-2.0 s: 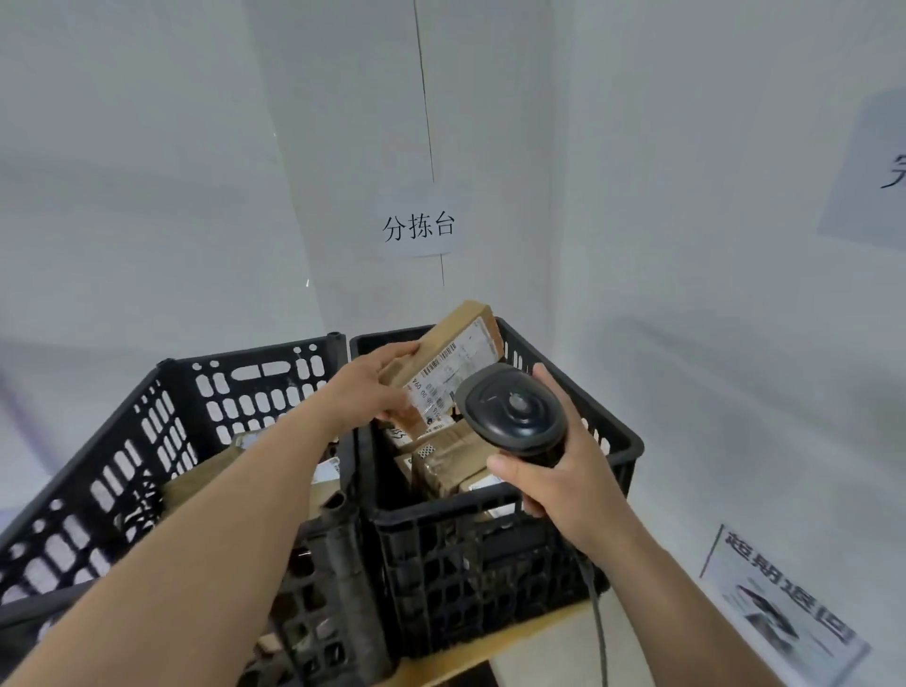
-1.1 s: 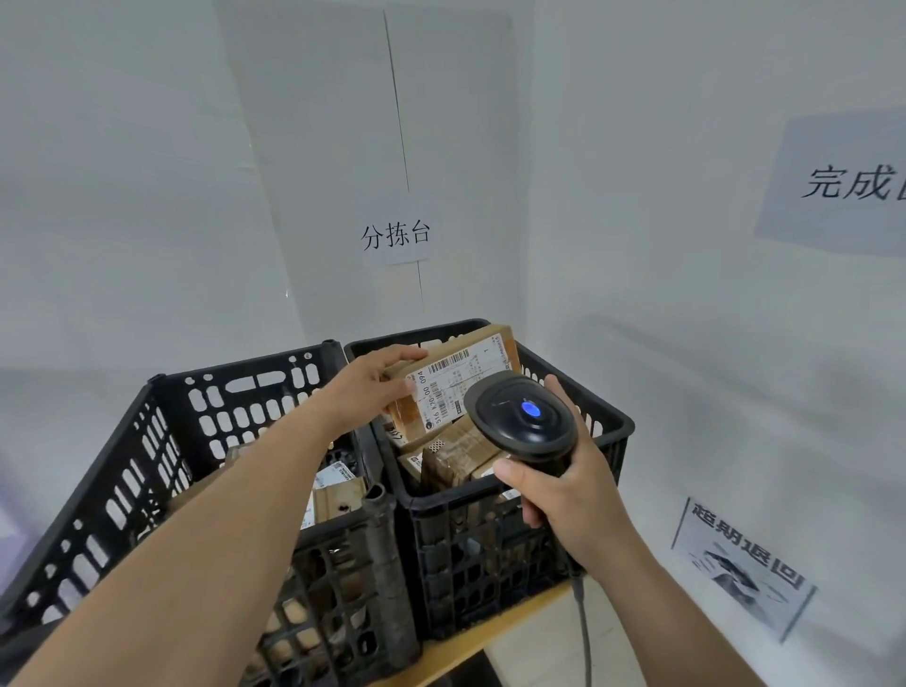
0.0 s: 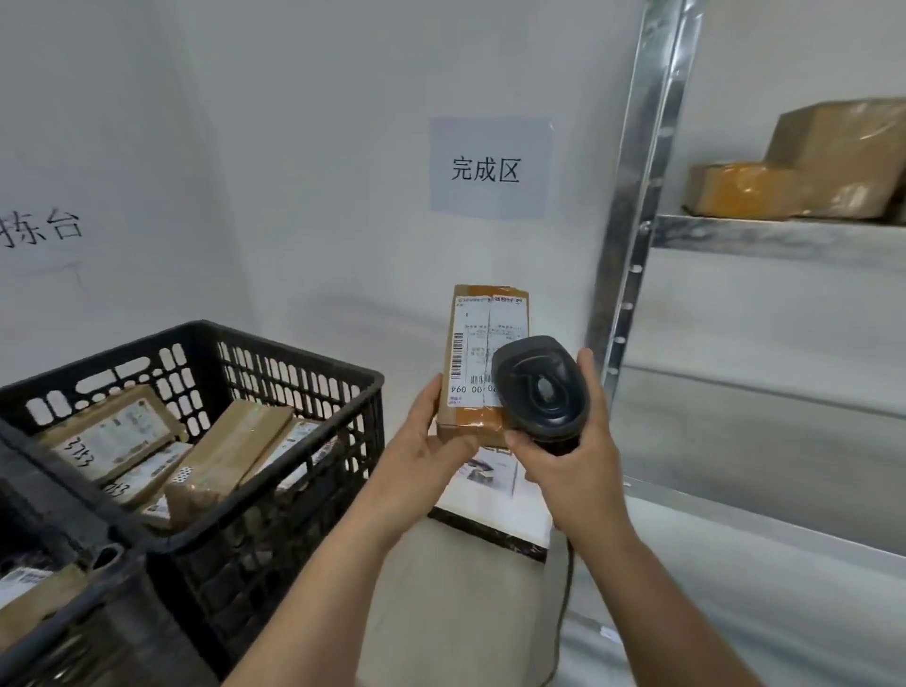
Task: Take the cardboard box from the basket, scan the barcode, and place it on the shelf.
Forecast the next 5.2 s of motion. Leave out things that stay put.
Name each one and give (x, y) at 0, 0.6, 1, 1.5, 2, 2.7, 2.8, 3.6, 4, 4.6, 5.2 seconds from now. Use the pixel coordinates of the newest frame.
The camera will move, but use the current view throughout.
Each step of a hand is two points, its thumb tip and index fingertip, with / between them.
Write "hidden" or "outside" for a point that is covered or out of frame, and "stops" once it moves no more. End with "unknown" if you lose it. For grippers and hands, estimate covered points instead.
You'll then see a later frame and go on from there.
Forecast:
black barcode scanner: (539, 391) outside outside hidden hidden hidden hidden hidden hidden hidden hidden
cardboard box with orange tape: (484, 363) outside outside hidden hidden hidden hidden hidden hidden hidden hidden
left hand: (472, 433)/(462, 367) outside outside unknown
right hand: (508, 437)/(584, 353) outside unknown

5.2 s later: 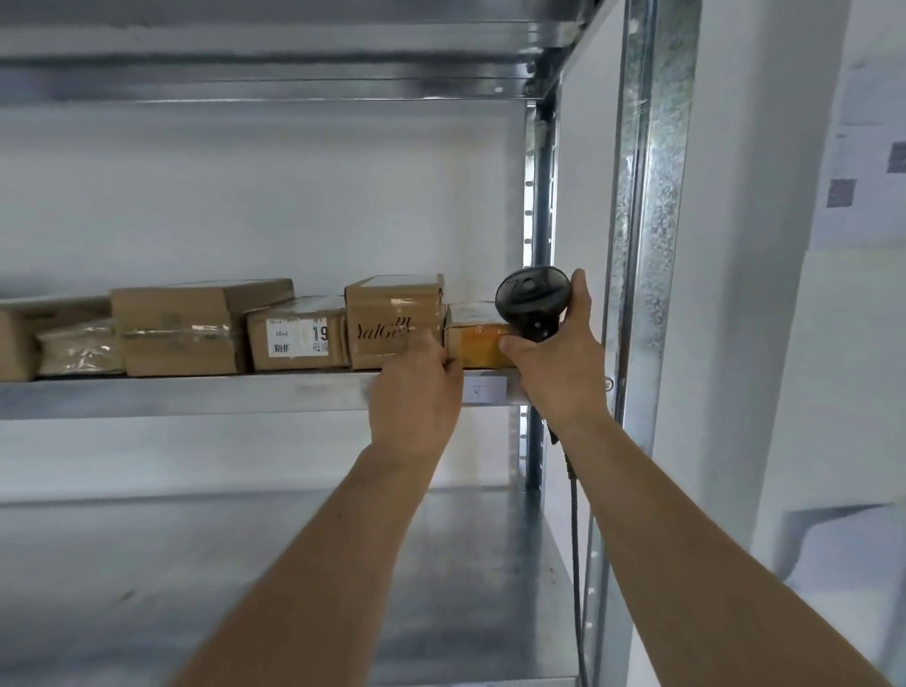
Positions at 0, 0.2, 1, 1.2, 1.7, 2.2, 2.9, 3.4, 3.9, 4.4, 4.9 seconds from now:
black barcode scanner: (534, 300) (541, 306) (118, 579) outside outside outside hidden hidden hidden hidden hidden
left hand: (449, 351)/(444, 370) (444, 361)/(428, 373) outside outside outside unknown
right hand: (513, 336)/(583, 265) (510, 344)/(589, 266) (71, 653)/(167, 507) outside outside outside unknown

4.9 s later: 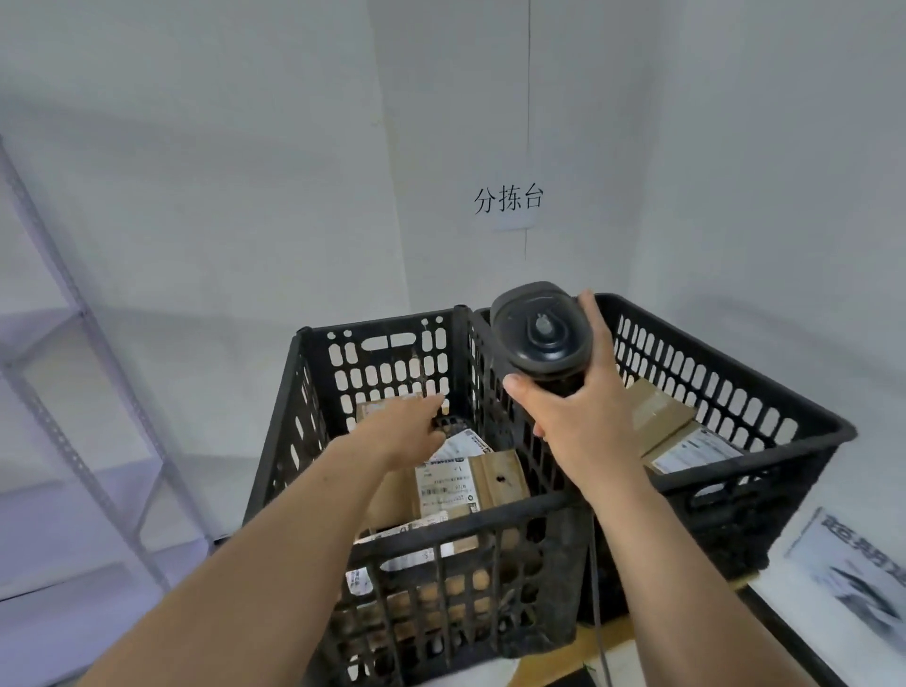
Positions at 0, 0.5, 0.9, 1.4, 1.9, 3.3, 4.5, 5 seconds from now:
black barcode scanner: (541, 334) (539, 349) (540, 351) (525, 357) (537, 367) (607, 391) (763, 406) outside
long flat cardboard box with hole: (450, 486) (449, 487) (427, 480) (427, 478) (429, 409) (532, 386) (621, 286) outside
left hand: (438, 432)/(440, 398) (430, 485)/(419, 465) (431, 499)/(407, 461) (412, 496)/(407, 465) (403, 432)/(407, 381) (494, 394)/(485, 338) (578, 343)/(559, 309) outside/(892, 476)
right hand: (500, 382)/(578, 283) (503, 390)/(576, 304) (507, 394)/(578, 311) (491, 398)/(565, 313) (500, 413)/(571, 319) (561, 430)/(637, 339) (682, 446)/(842, 355) outside

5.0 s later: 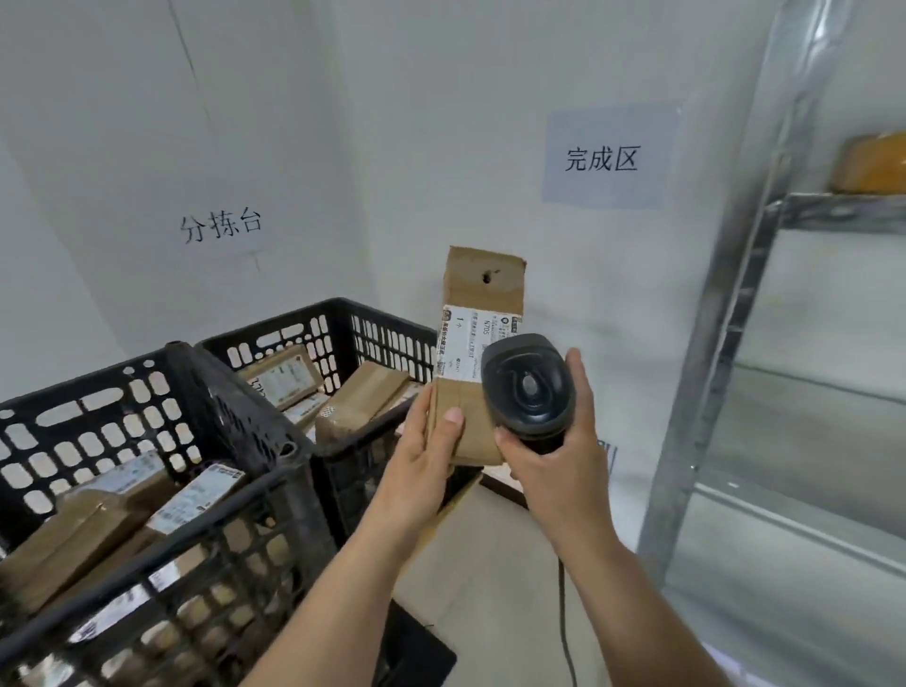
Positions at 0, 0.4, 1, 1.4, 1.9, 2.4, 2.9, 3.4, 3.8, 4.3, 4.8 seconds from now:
black barcode scanner: (528, 388) (686, 556) outside outside (864, 435) (838, 422) (840, 422) (851, 449) (696, 443) (363, 428) (95, 358)
long flat cardboard box with hole: (477, 354) (619, 498) (904, 592) outside (821, 433) (801, 421) (801, 421) (810, 421) (810, 421) hidden hidden
left hand: (463, 401)/(440, 368) (595, 569)/(606, 521) (844, 660)/(851, 607) (880, 540)/(876, 500) (789, 450)/(789, 435) (764, 437)/(769, 424) (773, 430)/(761, 420) (779, 464)/(758, 426) (623, 459)/(589, 412) (293, 439)/(271, 386) (74, 423)/(62, 376)
right hand: (493, 432)/(569, 343) (640, 608)/(756, 519) outside outside (842, 464)/(905, 421) (821, 450)/(878, 414) (812, 445)/(878, 409) (810, 482)/(898, 411) (666, 485)/(732, 397) (339, 486)/(397, 374) (52, 415)/(135, 298)

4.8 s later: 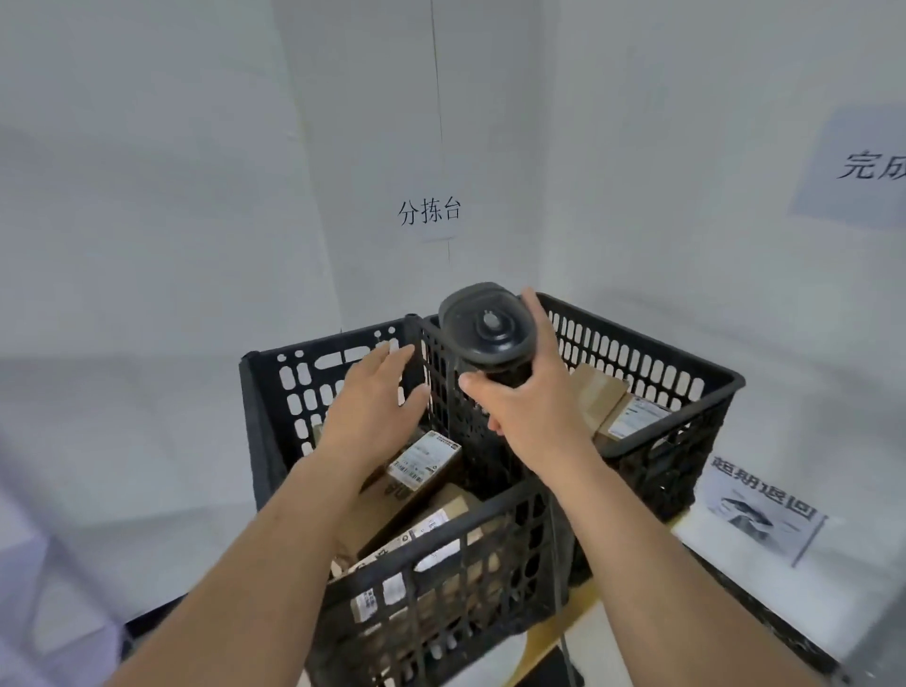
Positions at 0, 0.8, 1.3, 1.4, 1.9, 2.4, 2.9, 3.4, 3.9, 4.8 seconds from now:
black barcode scanner: (487, 330) (432, 344) (438, 347) (437, 347) (438, 347) (439, 349) (437, 350) (461, 335) (539, 390) (879, 511)
small cardboard box with handwritten label: (396, 474) (360, 451) (374, 446) (371, 445) (378, 447) (381, 456) (398, 470) (408, 384) (450, 324) (756, 398)
left hand: (424, 381)/(407, 337) (384, 472)/(359, 416) (392, 436)/(365, 396) (397, 437)/(370, 401) (405, 464)/(375, 431) (385, 455)/(362, 416) (400, 492)/(385, 460) (393, 409)/(387, 369) (420, 338)/(425, 305) (673, 387)/(684, 342)
right hand: (453, 375)/(520, 280) (419, 377)/(449, 310) (426, 380)/(456, 314) (424, 380)/(455, 314) (425, 381)/(457, 315) (425, 381)/(457, 317) (424, 384)/(454, 316) (442, 368)/(474, 303) (505, 433)/(552, 337) (806, 565)/outside

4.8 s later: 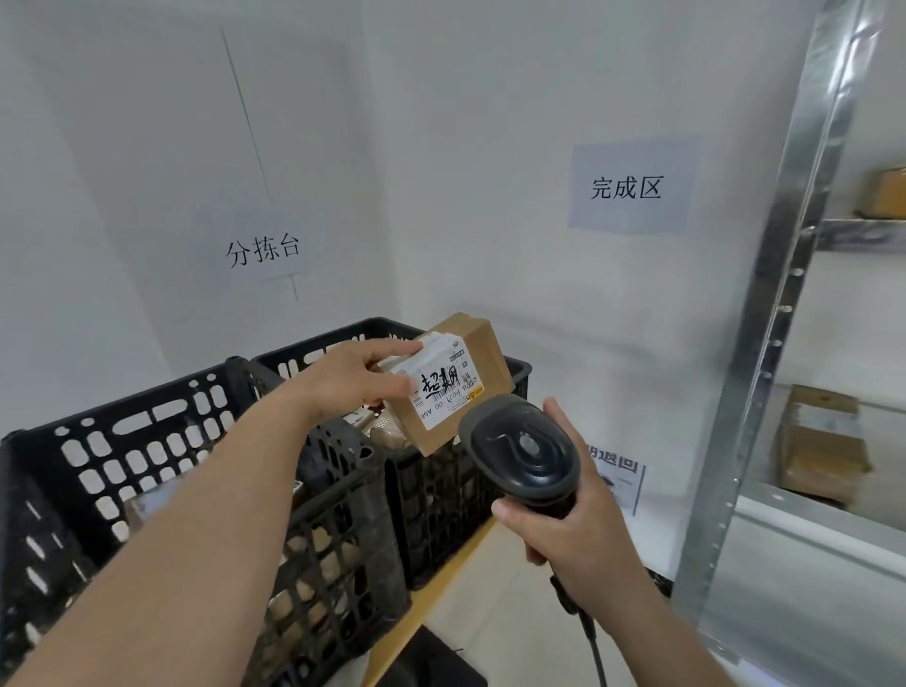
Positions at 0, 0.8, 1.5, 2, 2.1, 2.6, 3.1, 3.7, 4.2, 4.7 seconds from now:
black barcode scanner: (520, 452) (585, 470) (626, 483) (614, 508) (609, 511) (600, 503) (603, 493) (603, 485) (614, 467) (615, 460)
small cardboard box with handwritten label: (444, 382) (493, 395) (515, 369) (512, 412) (508, 418) (508, 423) (516, 417) (517, 410) (509, 378) (542, 410)
left hand: (414, 386)/(424, 345) (463, 397)/(470, 356) (499, 407)/(464, 354) (466, 415)/(484, 387) (464, 417)/(479, 384) (472, 417)/(480, 379) (483, 408)/(493, 372) (486, 406)/(491, 370) (519, 439)/(478, 378) (548, 480)/(523, 395)
right hand: (488, 508)/(542, 399) (555, 532)/(602, 413) (590, 548)/(653, 426) (585, 590)/(636, 439) (580, 594)/(628, 441) (569, 575)/(620, 438) (574, 555)/(625, 436) (576, 543)/(628, 430) (578, 523)/(642, 419) (573, 517)/(643, 404)

